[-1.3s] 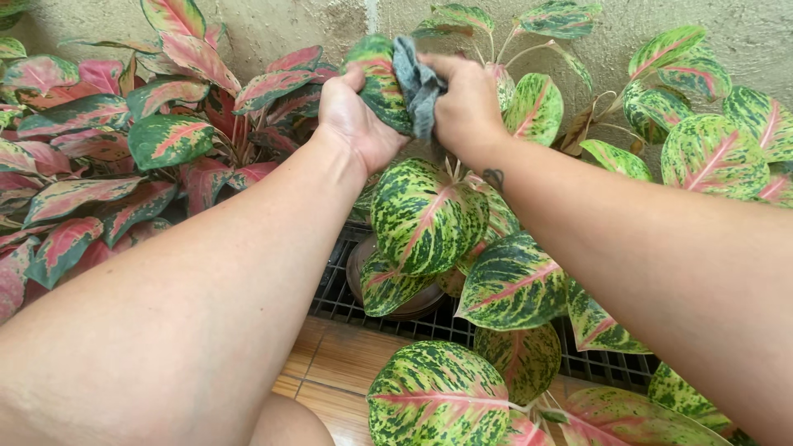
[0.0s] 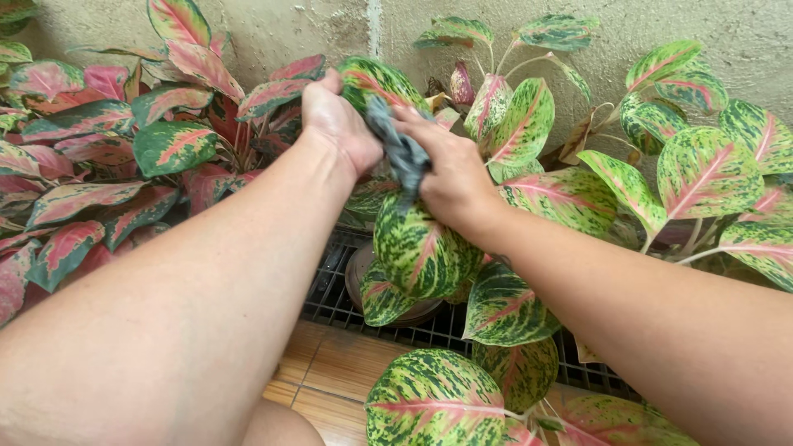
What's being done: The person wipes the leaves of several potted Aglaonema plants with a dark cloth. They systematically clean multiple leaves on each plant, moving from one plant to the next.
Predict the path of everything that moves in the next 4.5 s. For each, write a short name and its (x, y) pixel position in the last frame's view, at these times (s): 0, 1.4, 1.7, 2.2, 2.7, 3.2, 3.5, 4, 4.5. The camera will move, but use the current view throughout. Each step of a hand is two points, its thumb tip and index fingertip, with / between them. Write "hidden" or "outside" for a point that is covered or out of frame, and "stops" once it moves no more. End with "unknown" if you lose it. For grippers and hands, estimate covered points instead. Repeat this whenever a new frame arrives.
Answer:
dark grey cloth: (400, 149) (425, 132) (438, 143) (478, 164) (401, 106) (395, 111) (411, 111) (391, 126) (426, 120)
left hand: (332, 73)/(392, 74) (310, 88)/(316, 94) (384, 37)/(386, 38) (413, 77)/(419, 102) (375, 82)/(417, 82) (373, 78)/(421, 80) (376, 84)/(427, 85) (361, 63)/(401, 79) (378, 93)/(418, 87)
right hand: (416, 161)/(397, 113) (432, 115)/(419, 117) (451, 130)/(434, 123) (492, 152)/(470, 143) (435, 112)/(403, 69) (410, 108)/(383, 69) (436, 117)/(412, 82) (408, 130)/(386, 85) (446, 99)/(431, 87)

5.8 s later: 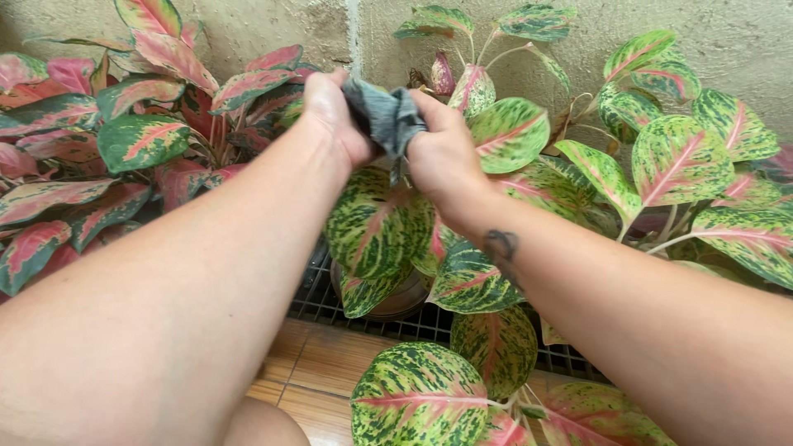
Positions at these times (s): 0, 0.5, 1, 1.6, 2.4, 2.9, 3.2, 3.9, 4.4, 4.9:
dark grey cloth: (385, 119) (612, 167) (597, 197) (527, 177) (543, 139) (540, 149) (563, 125) (552, 16) (522, 117) (587, 55)
left hand: (349, 70)/(397, 77) (489, 50)/(485, 33) (524, 133)/(533, 155) (496, 138)/(519, 139) (504, 124)/(520, 123) (502, 153)/(512, 134) (537, 128)/(523, 139) (495, 124)/(494, 105) (460, 71)/(479, 99) (478, 99)/(487, 95)
right hand: (403, 122)/(385, 93) (645, 144)/(632, 132) (608, 175)/(585, 174) (559, 193)/(530, 149) (570, 123)/(545, 103) (531, 168)/(518, 161) (550, 147)/(556, 156) outside (545, 76)/(528, 78) (583, 33)/(591, 8)

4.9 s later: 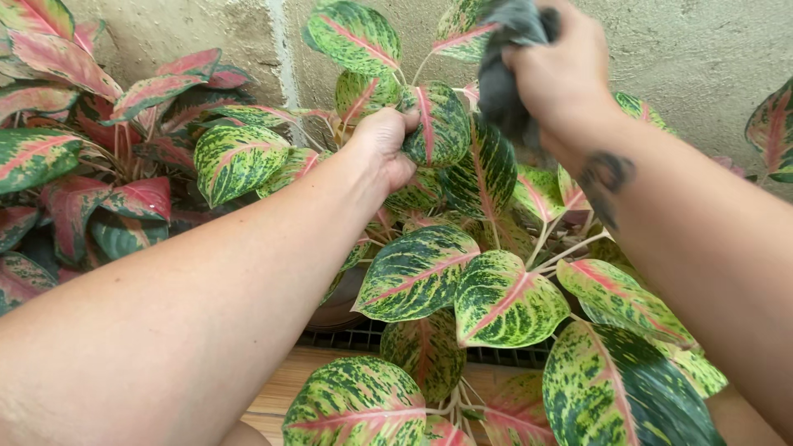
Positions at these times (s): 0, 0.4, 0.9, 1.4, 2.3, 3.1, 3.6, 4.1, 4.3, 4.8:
dark grey cloth: (509, 68) (413, 120) (426, 159) (407, 129) (432, 145) (568, 129) (402, 38) (417, 126) (429, 140) (390, 119)
left hand: (416, 108)/(425, 104) (409, 110)/(423, 93) (419, 106)/(438, 112) (392, 97)/(420, 98) (405, 107)/(408, 106) (379, 86)/(385, 91) (390, 124)/(386, 113) (360, 74)/(397, 89) (372, 110)/(381, 118) (384, 112)/(415, 103)
right hand: (504, 47)/(510, 23) (435, 137)/(412, 103) (464, 180)/(427, 152) (437, 143)/(412, 105) (423, 127)/(416, 126) (568, 83)/(574, 74) (420, 49)/(405, 27) (405, 161)/(372, 127) (426, 113)/(412, 99) (420, 132)/(398, 95)

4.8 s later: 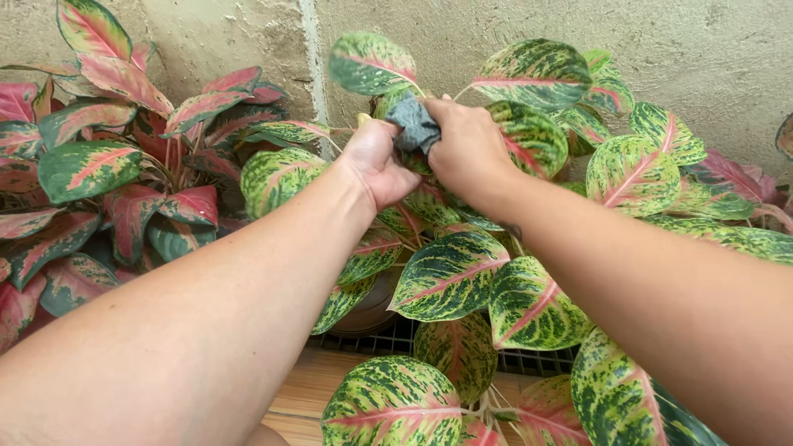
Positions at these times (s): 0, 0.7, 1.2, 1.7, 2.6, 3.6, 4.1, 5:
dark grey cloth: (414, 124) (421, 118) (474, 177) (432, 183) (538, 236) (405, 102) (392, 103) (494, 68)
left hand: (407, 118)/(437, 110) (399, 104)/(426, 100) (393, 108)/(428, 113) (416, 103)/(436, 115) (370, 76)/(373, 80) (363, 91)/(398, 82) (363, 83)/(399, 73) (367, 73)/(410, 72)
right hand: (443, 137)/(422, 101) (448, 114)/(428, 87) (492, 146)/(469, 133) (431, 137)/(418, 147) (525, 180)/(518, 200) (434, 108)/(412, 80) (423, 114)/(397, 72) (506, 52)/(486, 38)

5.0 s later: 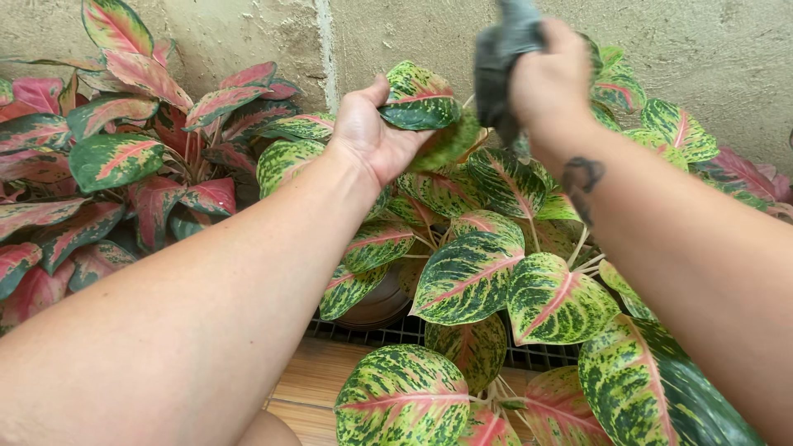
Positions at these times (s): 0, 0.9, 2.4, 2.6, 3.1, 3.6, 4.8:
dark grey cloth: (504, 68) (393, 109) (535, 201) (511, 202) (530, 199) (578, 159) (431, 124)
left hand: (380, 74)/(421, 72) (353, 59)/(402, 76) (536, 109)/(506, 151) (551, 15)/(566, 49) (484, 125)/(459, 130) (469, 143)/(474, 146) (416, 89)/(452, 111)
right hand: (516, 52)/(497, 39) (409, 117)/(372, 78) (528, 145)/(521, 151) (504, 158)/(499, 160) (537, 144)/(521, 150) (570, 112)/(554, 112) (446, 143)/(434, 126)

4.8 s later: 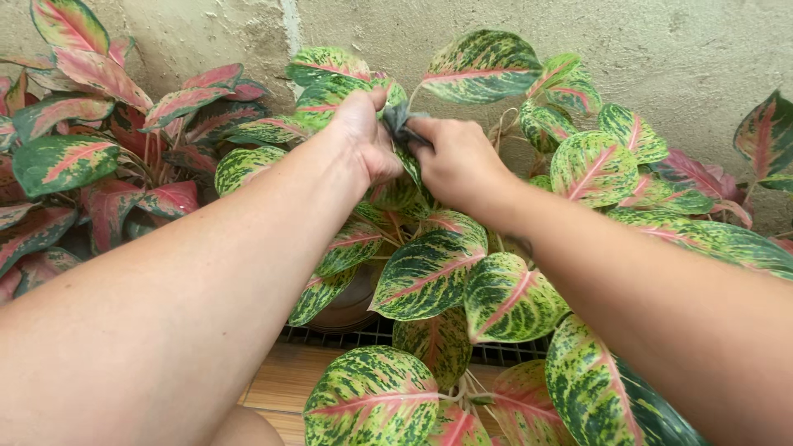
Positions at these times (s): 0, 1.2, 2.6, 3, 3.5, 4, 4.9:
dark grey cloth: (404, 126) (433, 164) (417, 127) (530, 102) (501, 123) (490, 228) (409, 140)
left hand: (390, 92)/(426, 114) (391, 102)/(405, 103) (419, 107)/(438, 104) (409, 120)/(425, 127) (426, 112)/(427, 120) (412, 127)/(422, 129) (394, 108)/(411, 106)
right hand: (419, 145)/(407, 128) (468, 174)/(447, 150) (457, 137)/(420, 110) (567, 62)/(537, 41) (526, 82)/(509, 82) (491, 165)/(458, 161) (441, 145)/(409, 127)

